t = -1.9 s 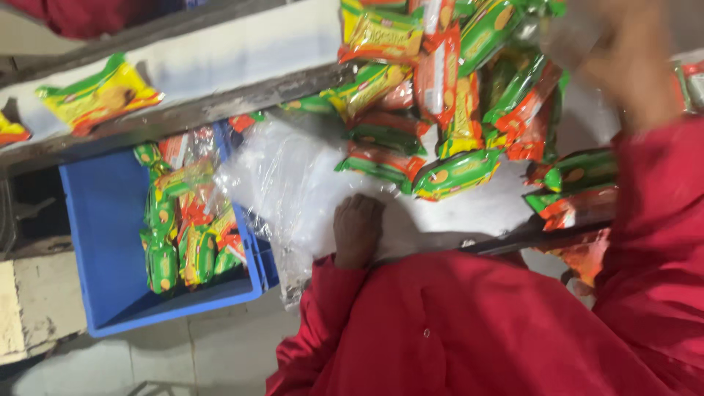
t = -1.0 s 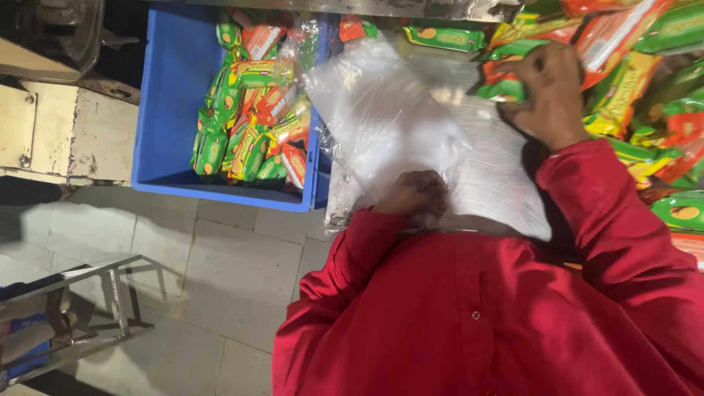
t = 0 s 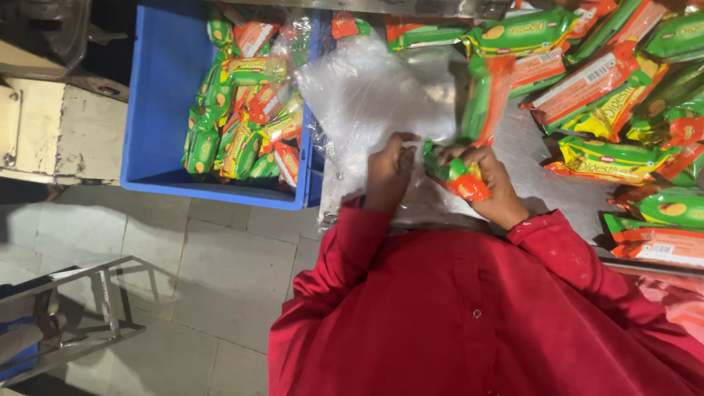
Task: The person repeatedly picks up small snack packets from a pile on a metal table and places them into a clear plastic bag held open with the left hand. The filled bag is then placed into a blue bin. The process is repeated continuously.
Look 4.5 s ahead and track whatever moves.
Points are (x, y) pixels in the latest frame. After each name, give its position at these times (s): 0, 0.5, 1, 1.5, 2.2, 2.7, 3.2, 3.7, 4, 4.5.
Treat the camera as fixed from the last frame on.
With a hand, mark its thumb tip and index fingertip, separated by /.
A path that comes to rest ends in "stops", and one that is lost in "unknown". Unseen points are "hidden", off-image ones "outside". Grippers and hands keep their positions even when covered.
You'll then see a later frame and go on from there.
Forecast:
green and orange biscuit packet: (455, 172) (455, 170) (451, 179) (409, 136) (406, 139) (400, 125) (387, 110) (383, 110) (374, 105) (370, 120)
green and yellow biscuit packet: hidden hidden hidden hidden (454, 190) (428, 153) (409, 141) (401, 139) (398, 133) (399, 142)
green and yellow biscuit packet: hidden hidden hidden (626, 103) (626, 103) (626, 103) (591, 146) (658, 144) (524, 188) (424, 161)
clear plastic bag: (380, 116) (377, 116) (375, 114) (401, 132) (403, 139) (409, 138) (402, 130) (394, 129) (391, 125) (392, 141)
left hand: (415, 151)/(419, 143) (413, 166)/(405, 140) (394, 185)/(403, 158) (429, 200)/(444, 164) (430, 203)/(440, 153) (424, 203)/(444, 169) (416, 198)/(437, 150) (408, 197)/(426, 166) (422, 187)/(437, 138) (435, 200)/(458, 167)
right hand: (441, 186)/(459, 163) (439, 186)/(463, 160) (440, 192)/(459, 174) (469, 194)/(461, 175) (452, 201)/(452, 192) (486, 182)/(484, 170) (597, 162)/(583, 148) (614, 153)/(674, 122) (501, 208)/(526, 171) (441, 179)/(428, 158)

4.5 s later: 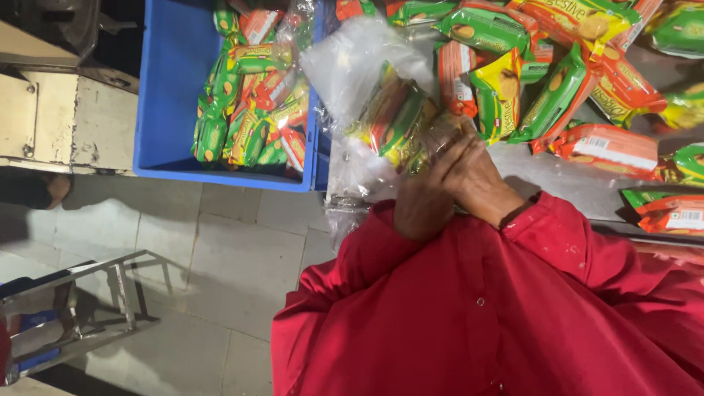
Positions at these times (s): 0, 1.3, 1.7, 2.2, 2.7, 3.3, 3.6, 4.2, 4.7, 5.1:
green and yellow biscuit packet: hidden (491, 105) (491, 105) (491, 61) (497, 176) (475, 170) (485, 125) (464, 166) (439, 184) (423, 175)
clear plastic bag: hidden (371, 90) (371, 90) (379, 98) (383, 102) (378, 107) (377, 107) (379, 110) (383, 119) (375, 118)
left hand: (442, 181)/(465, 146) (412, 129)/(411, 130) (417, 153)/(414, 144) (426, 157)/(426, 157) (428, 147)/(418, 156) (459, 166)/(461, 143) (451, 162)/(447, 160) (422, 156)/(426, 144) (415, 199)/(426, 150) (396, 183)/(407, 135)
right hand: (449, 163)/(435, 141) outside (604, 174)/(601, 172) (479, 99)/(498, 47) (520, 185)/(487, 164) (462, 195)/(463, 162) (454, 143)/(467, 119) (453, 188)/(449, 162) (455, 195)/(428, 171) (438, 188)/(425, 158)

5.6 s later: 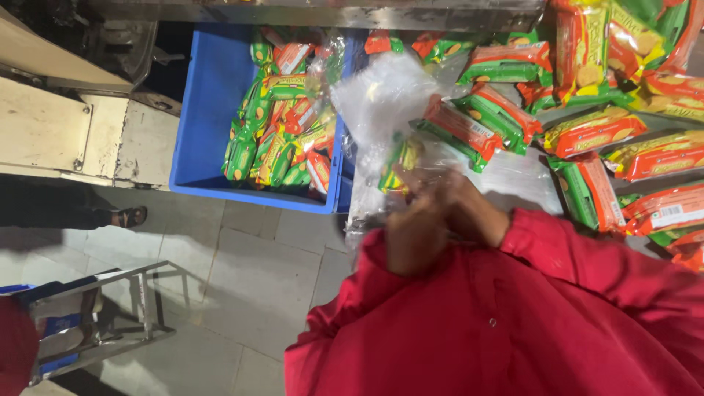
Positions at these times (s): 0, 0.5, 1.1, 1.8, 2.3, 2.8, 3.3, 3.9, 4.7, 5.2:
green and yellow biscuit packet: (401, 163) (396, 154) (439, 124) (436, 130) (411, 112) (415, 116) (424, 103) (422, 94) (418, 97) (417, 100)
green and yellow biscuit packet: hidden hidden (538, 160) (457, 172) (431, 146) (433, 151) (447, 129) (443, 125) (436, 120) (438, 119)
green and orange biscuit packet: hidden hidden hidden hidden (504, 70) (523, 93) (535, 160) (576, 136) (494, 155) (545, 157)
clear plastic bag: (401, 160) (408, 152) (432, 126) (434, 131) (423, 128) (426, 129) (437, 120) (437, 116) (433, 115) (442, 116)
left hand: (435, 212)/(452, 186) (419, 207)/(420, 168) (434, 187)/(462, 152) (437, 202)/(450, 168) (436, 201)/(453, 163) (425, 201)/(442, 166) (440, 176)/(466, 144) (439, 184)/(459, 161) (432, 165)/(442, 130) (427, 159)/(430, 157)
right hand: (436, 207)/(428, 197) (468, 171)/(446, 137) (508, 212)/(523, 165) (454, 197)/(442, 180) (463, 193)/(460, 186) (517, 117)/(536, 73) (539, 156)/(534, 128) (545, 161)/(574, 114) (472, 171)/(519, 152) (513, 179)/(567, 145)

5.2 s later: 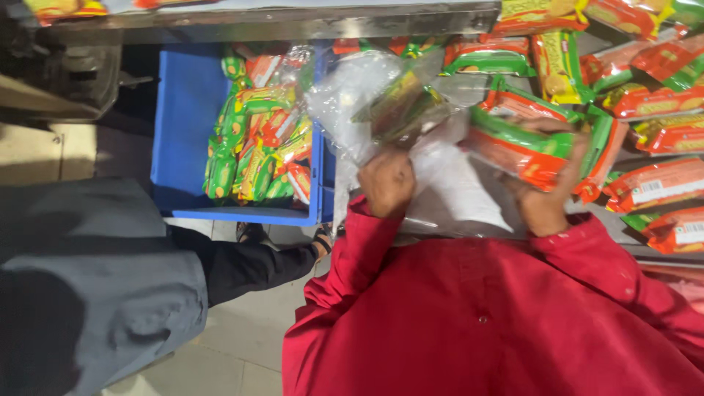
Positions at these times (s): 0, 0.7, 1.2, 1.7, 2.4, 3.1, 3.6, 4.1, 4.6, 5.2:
green and yellow biscuit packet: (391, 101) (405, 102) (527, 64) hidden hidden hidden hidden hidden hidden hidden
green and yellow biscuit packet: (412, 119) (431, 124) (567, 83) hidden hidden hidden hidden hidden hidden hidden
green and orange biscuit packet: (519, 148) (456, 146) (611, 114) hidden hidden hidden hidden hidden hidden hidden
clear plastic bag: (416, 116) (431, 127) (568, 103) hidden hidden hidden hidden hidden hidden hidden
green and yellow biscuit packet: hidden hidden hidden (457, 98) (437, 116) (452, 180) (456, 199) (442, 144) (433, 128) (438, 127)
green and orange biscuit packet: hidden hidden hidden hidden hidden hidden hidden (555, 57) (530, 40) (486, 172)
clear plastic bag: hidden hidden hidden (369, 123) (368, 119) (383, 121) (392, 140) (421, 136) (428, 128) (426, 126)
left hand: (406, 159)/(408, 158) (439, 185)/(455, 166) (449, 195)/(451, 191) (431, 162)/(424, 157) (432, 166)/(424, 174) (422, 148)/(432, 153) (433, 206)/(440, 182) (441, 194)/(454, 167) (437, 190)/(440, 148) (448, 198)/(454, 153)
right hand: (492, 173)/(540, 135) (459, 191)/(456, 178) (605, 143)/(611, 126) unknown

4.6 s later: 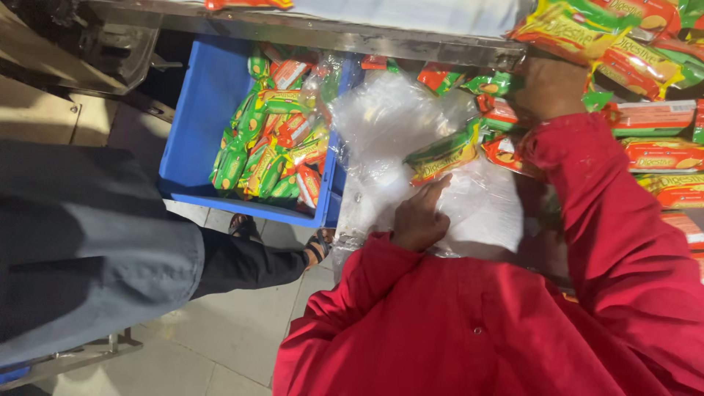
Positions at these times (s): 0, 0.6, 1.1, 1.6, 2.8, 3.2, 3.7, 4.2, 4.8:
green and yellow biscuit packet: (443, 155) (447, 155) (424, 120) (432, 126) (429, 134) (441, 134) (439, 178) hidden hidden
green and orange biscuit packet: (544, 88) (490, 203) (438, 153) (445, 160) (445, 162) (457, 160) (474, 193) hidden hidden
green and orange biscuit packet: hidden (549, 85) (549, 85) (548, 102) (503, 202) (481, 178) (499, 221) hidden hidden
clear plastic bag: (440, 154) (438, 152) (432, 139) (438, 147) (436, 152) (458, 161) (469, 195) hidden hidden
left hand: (439, 214)/(448, 174) (450, 223)/(460, 181) (438, 206)/(457, 173) (435, 212)/(450, 181) (452, 224)/(475, 175) (471, 229)/(495, 202) (493, 282)/(492, 285) (439, 179)/(438, 178) (454, 203)/(441, 217)
right hand: (507, 94)/(524, 60) (499, 211)/(499, 201) (469, 191)/(463, 176) (532, 140)/(535, 112) (479, 224)/(496, 203) (468, 214)/(457, 202) (498, 220)/(498, 202) unknown

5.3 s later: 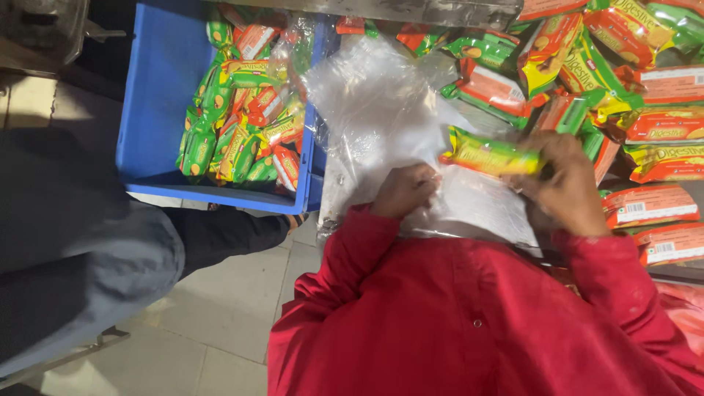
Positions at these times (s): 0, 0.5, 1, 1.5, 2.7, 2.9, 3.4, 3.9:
orange and yellow biscuit packet: (492, 154) (505, 145) (449, 188) (457, 176) (452, 140) (478, 125) (467, 113) (448, 105)
green and orange biscuit packet: (563, 116) (563, 116) (563, 116) (563, 116) (575, 150) (552, 169) (469, 153) (451, 138)
clear plastic bag: (380, 116) (385, 114) (389, 114) (393, 123) (439, 122) (467, 114) (459, 124) (451, 123)
left hand: (434, 182)/(428, 187) (439, 183)/(437, 165) (400, 168)/(405, 156) (439, 204)/(458, 167) (427, 181)/(429, 153) (456, 199)/(469, 148) (440, 196)/(454, 151) (427, 202)/(441, 162)
right hand: (510, 175)/(527, 141) (497, 178)/(518, 128) (454, 204)/(455, 190) (456, 204)/(455, 185) (569, 162)/(604, 108) (552, 184)/(589, 143) (466, 201)/(455, 184) (486, 179)/(488, 163)

